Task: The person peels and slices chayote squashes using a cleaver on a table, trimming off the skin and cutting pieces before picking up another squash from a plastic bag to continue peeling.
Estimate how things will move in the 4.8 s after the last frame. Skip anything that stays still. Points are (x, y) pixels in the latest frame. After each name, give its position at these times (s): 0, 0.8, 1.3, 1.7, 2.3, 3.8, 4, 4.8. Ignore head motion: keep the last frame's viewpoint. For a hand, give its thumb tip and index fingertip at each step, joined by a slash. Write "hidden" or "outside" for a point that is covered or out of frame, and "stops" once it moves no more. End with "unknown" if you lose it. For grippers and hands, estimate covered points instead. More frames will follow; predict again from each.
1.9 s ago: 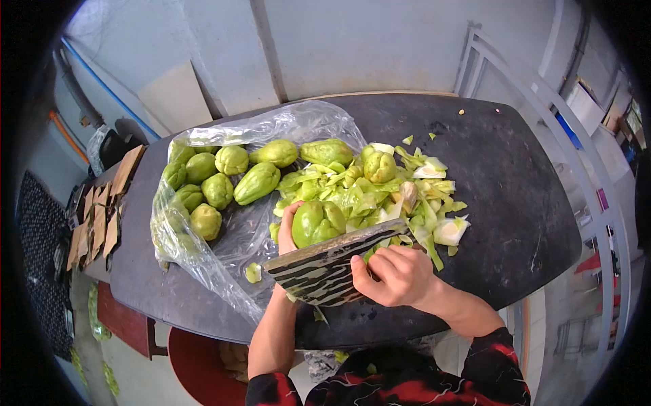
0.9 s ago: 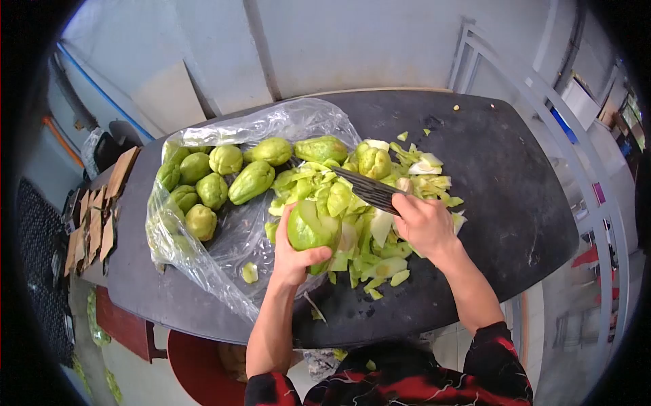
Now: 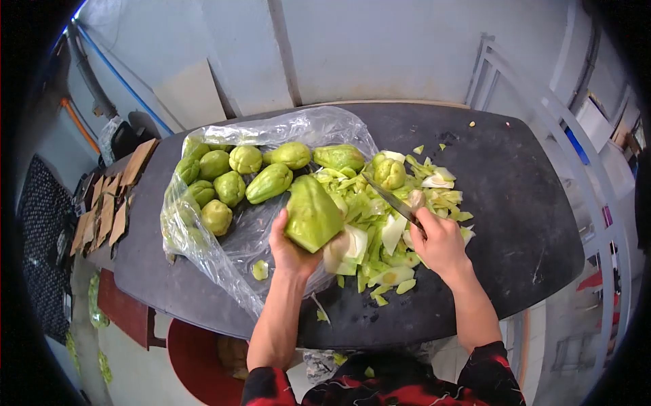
large green chayote squash: (313, 214) (334, 222) (328, 230) (310, 218) (319, 228) (318, 236) (327, 238) (321, 231)
cleaver with striped blade: (391, 199) (352, 255) (376, 210) (352, 247) (330, 264) (359, 242) (359, 247) (372, 216)
left hand: (277, 209)/(311, 193) (346, 245)/(326, 205) (325, 245)/(327, 206) (276, 214)/(316, 201) (286, 222)/(337, 213) (292, 222)/(330, 212) (297, 225)/(334, 215) (286, 220)/(321, 205)
right hand: (414, 228)/(418, 221) (385, 261)/(379, 253) (406, 230)/(406, 223) (380, 252)/(379, 244) (356, 263)/(353, 261) (388, 247)/(383, 241) (390, 249)/(385, 244) (400, 233)/(400, 227)

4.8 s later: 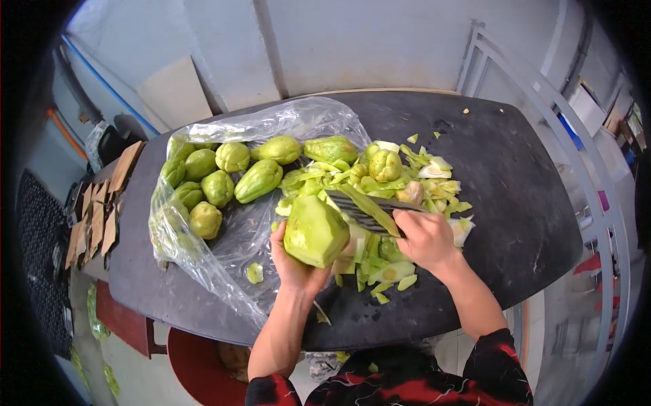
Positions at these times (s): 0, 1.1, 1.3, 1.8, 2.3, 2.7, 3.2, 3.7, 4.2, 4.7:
large green chayote squash: (316, 231) (321, 226) (317, 236) (329, 247) (313, 223) (324, 224) (321, 225) (323, 241) (314, 222) (310, 235)
cleaver with striped blade: (370, 212) (345, 261) (361, 238) (365, 228) (353, 243) (339, 262) (346, 263) (366, 217) (349, 254) (356, 235)
left hand: (278, 222)/(314, 203) (291, 239)/(317, 214) (291, 242)/(320, 207) (295, 248)/(333, 205) (280, 228)/(313, 210) (291, 233)/(330, 214) (289, 245)/(318, 221) (289, 243)/(321, 206) (283, 231)/(316, 213) (279, 233)/(313, 205)
right hand: (400, 229)/(400, 223) (384, 249)/(384, 243) (392, 240)/(389, 233) (394, 236)/(392, 229) (385, 244)/(386, 239) (373, 257)/(369, 252) (383, 260)/(381, 256) (395, 231)/(399, 229) (383, 253)/(381, 246) (388, 244)/(384, 234)

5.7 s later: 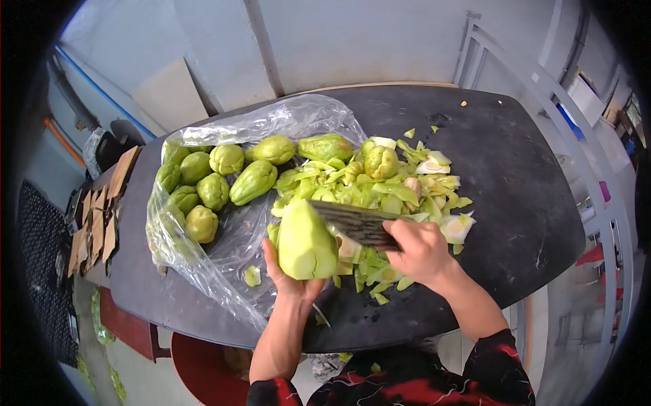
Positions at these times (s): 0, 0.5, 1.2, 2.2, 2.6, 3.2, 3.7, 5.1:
large green chayote squash: (306, 242) (306, 232) (307, 248) (312, 252) (299, 227) (300, 231) (300, 232) (298, 241)
cleaver with striped blade: (356, 224) (334, 272) (352, 247) (365, 216) (342, 262) (341, 252) (341, 267) (357, 232)
left hand: (253, 239)/(300, 210) (267, 240)/(317, 211) (271, 256)/(308, 205) (273, 262)/(319, 208) (258, 229)/(311, 208) (265, 242)/(306, 216) (259, 257)/(303, 214) (252, 248)/(299, 209)
right hand: (386, 242)/(389, 231) (369, 267)/(361, 263) (382, 258)/(378, 244) (393, 231)/(397, 228) (380, 259)/(377, 254) (372, 254)/(371, 248) (376, 264)/(373, 257) (386, 246)/(390, 238)

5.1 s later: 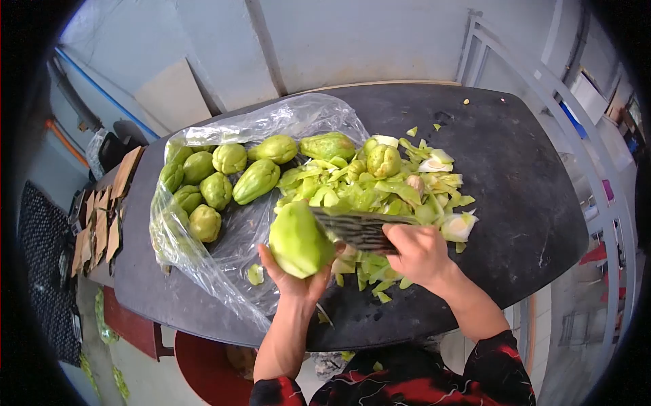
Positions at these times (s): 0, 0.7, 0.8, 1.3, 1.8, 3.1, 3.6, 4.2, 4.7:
large green chayote squash: (300, 240) (310, 233) (309, 233) (301, 227) (305, 241) (312, 231) (299, 230) (307, 245) (313, 251)
cleaver with striped blade: (359, 230) (327, 272) (326, 272) (339, 256) (352, 242) (334, 270) (344, 251) (357, 240) (359, 234)
left hand: (254, 246)/(302, 208) (271, 238)/(327, 216) (271, 238)/(327, 217) (269, 240)/(305, 217) (282, 254)/(309, 211) (278, 239)/(324, 212) (262, 240)/(303, 209) (274, 254)/(312, 208) (290, 261)/(321, 208)
right hand: (388, 244)/(392, 236) (357, 270)/(355, 267) (357, 271)/(355, 267) (370, 256)/(369, 250) (382, 252)/(378, 239) (365, 266)/(365, 258) (378, 250)/(377, 243) (384, 245)/(388, 240) (387, 242)/(394, 242)

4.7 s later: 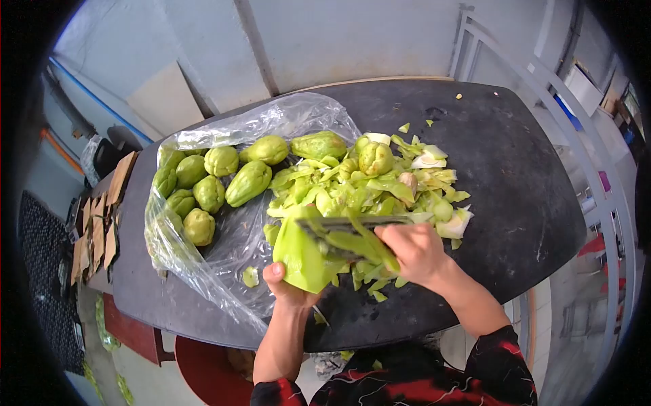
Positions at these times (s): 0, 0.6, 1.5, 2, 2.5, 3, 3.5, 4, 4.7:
large green chayote squash: (304, 253) (302, 234) (298, 231) (300, 230) (301, 233) (307, 253) (305, 249) (304, 235) (303, 236)
cleaver with striped blade: (351, 234) (337, 269) (338, 259) (338, 258) (337, 266) (353, 232) (350, 222) (332, 267) (335, 269)
left hand: (280, 265)/(311, 209) (268, 275)/(316, 214) (269, 240)/(301, 211) (278, 250)/(312, 215) (284, 257)/(312, 214) (284, 263)/(313, 216) (264, 257)/(299, 217) (273, 245)/(314, 218) (279, 258)/(313, 221)
right hand: (380, 241)/(386, 241) (372, 265)/(376, 258) (373, 254)/(371, 249) (371, 254)/(370, 249) (373, 261)/(373, 257) (380, 242)/(386, 241) (380, 237)/(391, 235) (368, 267)/(364, 259) (373, 268)/(369, 259)

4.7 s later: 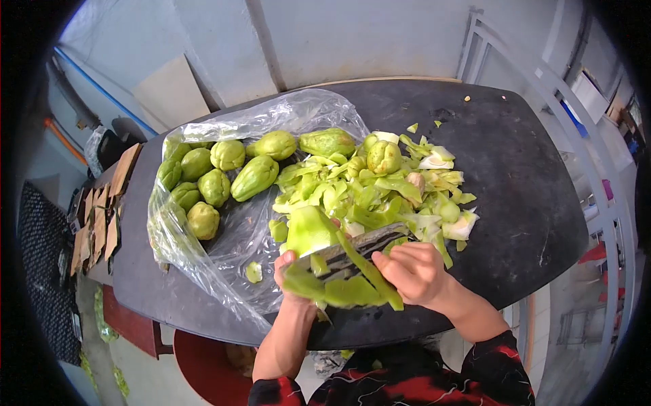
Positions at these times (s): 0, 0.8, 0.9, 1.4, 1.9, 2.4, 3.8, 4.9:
large green chayote squash: (310, 232) (309, 250) (302, 239) (308, 233) (306, 243) (317, 267) (302, 238) (306, 253)
cleaver with striped blade: (343, 267) (358, 233) (353, 246) (340, 265) (346, 255) (358, 242) (337, 269) (359, 217)
left hand: (286, 254)/(320, 218) (263, 249)/(305, 216) (257, 237)/(300, 213) (280, 243)/(310, 211) (277, 248)/(312, 214) (281, 256)/(325, 222) (266, 243)/(308, 217) (263, 238)/(314, 218)
right hand: (381, 268)/(378, 257) (386, 243)/(393, 241) (386, 250)/(388, 244) (376, 266)/(374, 259) (385, 253)/(384, 248) (391, 246)/(387, 240) (371, 268)/(369, 263) (394, 233)/(395, 227)

